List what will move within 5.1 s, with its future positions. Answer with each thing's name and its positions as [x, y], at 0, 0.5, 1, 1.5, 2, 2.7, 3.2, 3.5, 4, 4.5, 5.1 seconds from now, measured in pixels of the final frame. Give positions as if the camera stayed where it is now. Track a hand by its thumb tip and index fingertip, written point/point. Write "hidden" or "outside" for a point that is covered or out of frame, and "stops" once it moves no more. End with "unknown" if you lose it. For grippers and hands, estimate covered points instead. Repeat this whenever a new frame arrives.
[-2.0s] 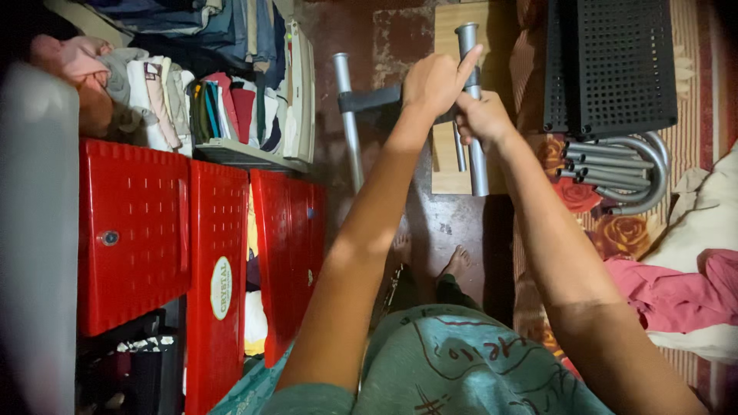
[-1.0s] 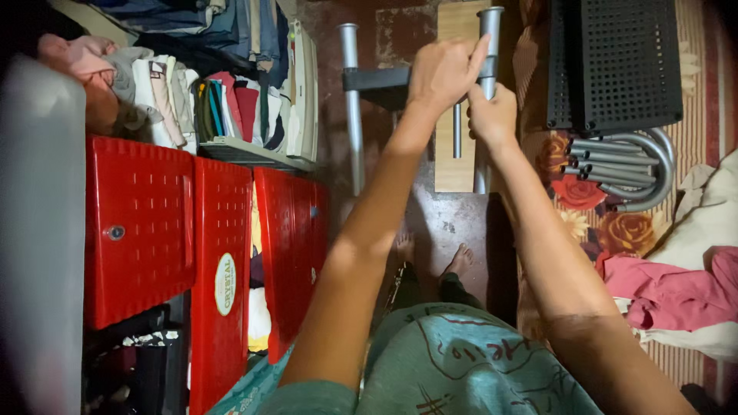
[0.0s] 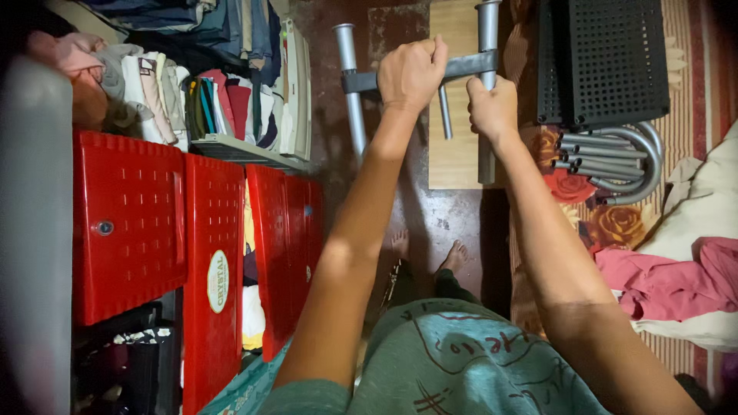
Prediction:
black perforated rack shelf with silver legs: [420, 76] [422, 67] [405, 65] [400, 75] [404, 81] [397, 79] [397, 74] [401, 71] [416, 65] [416, 74] [415, 78]
straight silver tube: [487, 129] [490, 122] [469, 125] [470, 124] [471, 127] [464, 131] [462, 128] [473, 125] [482, 125] stops
straight silver tube: [445, 112] [468, 87] hidden hidden hidden hidden hidden [440, 113] [453, 100] hidden hidden
left hand: [440, 37]/[434, 62] [450, 26]/[431, 56] [495, 33]/[455, 62] [482, 34]/[453, 60] [478, 34]/[453, 67] [471, 33]/[445, 63] [461, 27]/[441, 57] [470, 27]/[441, 58] [492, 38]/[450, 69] [475, 36]/[457, 70] [469, 34]/[455, 68]
right hand: [473, 81]/[472, 95] [475, 74]/[474, 84] [451, 75]/[466, 97] [449, 75]/[454, 97] [447, 76]/[454, 100] [440, 84]/[454, 100] [435, 80]/[447, 97] [452, 79]/[461, 90] [467, 75]/[468, 91] [467, 78]/[467, 98] [468, 84]/[468, 99]

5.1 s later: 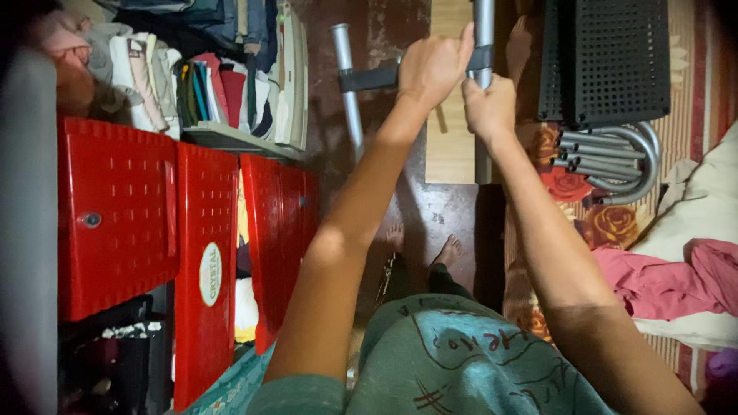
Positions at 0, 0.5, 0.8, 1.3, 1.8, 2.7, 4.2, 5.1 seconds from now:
black perforated rack shelf with silver legs: [415, 71] [418, 65] [413, 61] [430, 71] [446, 60] [446, 53] [409, 69] [438, 77]
straight silver tube: [483, 124] [494, 120] [478, 123] [515, 137] [584, 155] [613, 152] hidden hidden
straight silver tube: hidden hidden hidden [484, 115] [503, 103] [510, 83] [555, 119] [605, 128]
left hand: [472, 28]/[456, 63] [478, 18]/[461, 53] [465, 5]/[449, 43] [473, 11]/[456, 47] [498, 6]/[475, 42] [494, 10]/[473, 41] outside/[330, 32] [328, 12]/[324, 15]
right hand: [469, 79]/[469, 94] [477, 73]/[480, 90] [458, 85]/[459, 96] [524, 115]/[519, 113] [592, 144]/[589, 137] [603, 129]/[597, 129] [489, 31]/[487, 49] [484, 32]/[486, 54]

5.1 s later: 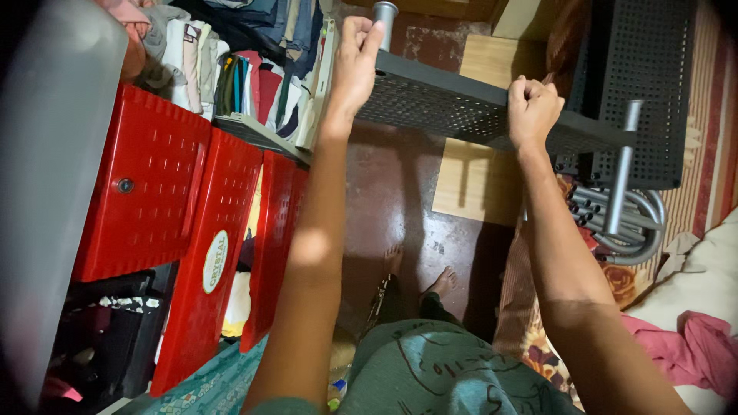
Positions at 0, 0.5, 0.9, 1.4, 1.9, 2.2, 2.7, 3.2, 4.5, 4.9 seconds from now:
black perforated rack shelf with silver legs: [467, 110] [498, 102] [496, 102] [480, 104] [468, 108] [471, 120] [453, 118] [449, 128] [531, 104] [537, 103]
straight silver tube: [618, 190] [657, 172] [664, 171] [646, 163] [627, 171] [626, 169] [606, 165] [575, 168] [483, 149] [479, 148]
left hand: [377, 29]/[371, 30] [356, 36]/[363, 32] [382, 44]/[371, 34] [449, 64]/[441, 85] [433, 73]/[427, 98] [458, 79]/[450, 101] [477, 80]/[471, 98] [474, 86]/[469, 107] [501, 13]/[497, 59] [511, 31]/[494, 60]
right hand: [518, 77]/[516, 98] [517, 65]/[515, 84] [509, 66]/[506, 84] [490, 71]/[491, 82] [519, 76]/[519, 95] [501, 79]/[505, 99] [496, 81]/[501, 100] [497, 88]/[504, 96] [490, 108]/[476, 120] [476, 107]/[474, 128]

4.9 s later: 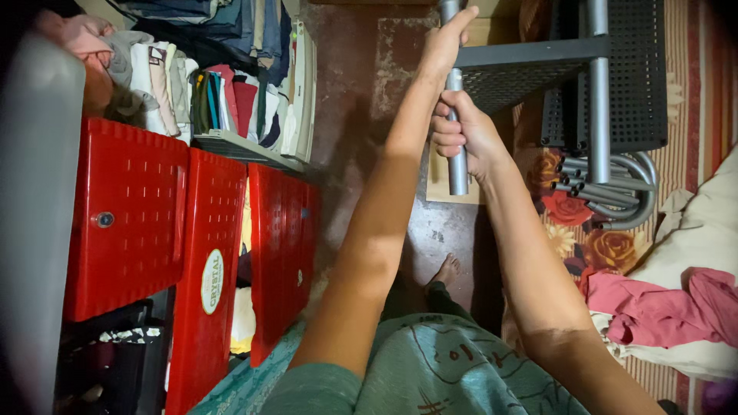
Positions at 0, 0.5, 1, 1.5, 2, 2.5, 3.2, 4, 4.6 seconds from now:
black perforated rack shelf with silver legs: [507, 78] [517, 79] [510, 82] [510, 70] [513, 68] [525, 68] [524, 72] [521, 71] [505, 67]
left hand: [473, 10]/[461, 42] [477, 14]/[469, 45] [468, 19]/[461, 46] [459, 16]/[458, 43] [464, 6]/[461, 33] [472, 12]/[463, 37] [481, 5]/[472, 34] [475, 5]/[466, 34] [462, 5]/[456, 32]
right hand: [447, 91]/[448, 112] [453, 95]/[457, 118] [448, 92]/[451, 116] [442, 92]/[447, 118] [449, 85]/[451, 112] [452, 73]/[452, 102] [455, 78]/[453, 107] [439, 80]/[441, 108] [437, 86]/[442, 110]

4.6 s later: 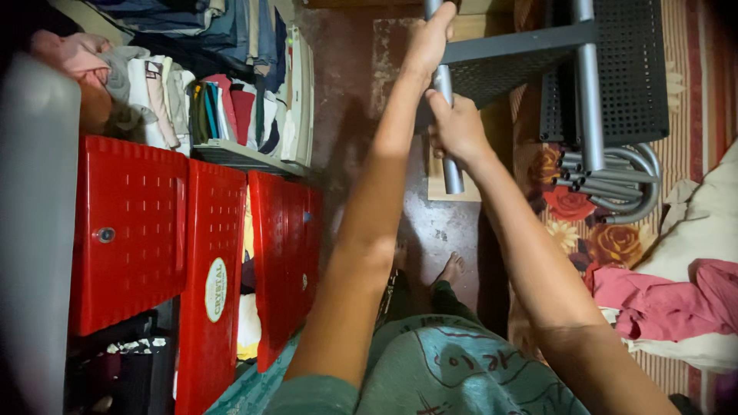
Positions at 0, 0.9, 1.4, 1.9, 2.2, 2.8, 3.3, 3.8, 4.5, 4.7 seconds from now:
black perforated rack shelf with silver legs: [498, 69] [508, 76] [501, 76] [490, 86] [488, 88] [473, 98] [468, 98] [471, 89] stops
straight silver tube: [447, 129] [445, 134] [445, 138] [449, 144] [467, 130] [512, 114] [543, 99] [579, 84] [610, 87] [618, 82]
left hand: [452, 8]/[447, 36] [462, 8]/[456, 38] [449, 18]/[450, 39] [448, 24]/[447, 47] [443, 24]/[450, 36] [440, 30]/[442, 45] [436, 26]/[431, 47] [436, 13]/[426, 36] [443, 15]/[432, 37] [442, 16]/[432, 35]
right hand: [429, 92]/[436, 115] [436, 87]/[439, 115] [430, 101]/[431, 124] [428, 115]/[437, 131] [445, 100]/[452, 117] [494, 77]/[498, 100] [547, 74]/[534, 84] [570, 58]/[555, 62] [604, 79]/[575, 73] [611, 82]/[596, 58]

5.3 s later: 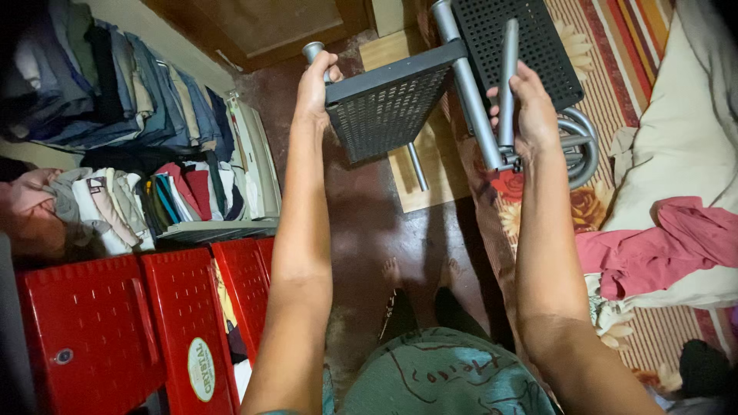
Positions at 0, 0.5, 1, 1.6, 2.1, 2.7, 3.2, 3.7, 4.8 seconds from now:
black perforated rack shelf with silver legs: [389, 108] [406, 108] [411, 106] [407, 110] [410, 105] [396, 122] [341, 131] [348, 134] [336, 132]
straight silver tube: [509, 86] [535, 106] [547, 153] [563, 166] [566, 163] [566, 182] stops
left hand: [332, 55]/[330, 71] [350, 52]/[354, 61] [359, 52]/[359, 61] [354, 57]/[353, 72] [358, 56]/[353, 71] [342, 78]/[339, 95] [276, 96]/[280, 109] [331, 93]/[334, 93] [347, 70]/[345, 103]
right hand: [516, 78]/[510, 61] [542, 106]/[530, 114] [541, 152]/[531, 152] [546, 159]/[539, 156] [562, 153]/[555, 156] [483, 87]/[450, 112] [388, 107]/[394, 123] [354, 130]/[364, 141] [350, 134]/[356, 147]

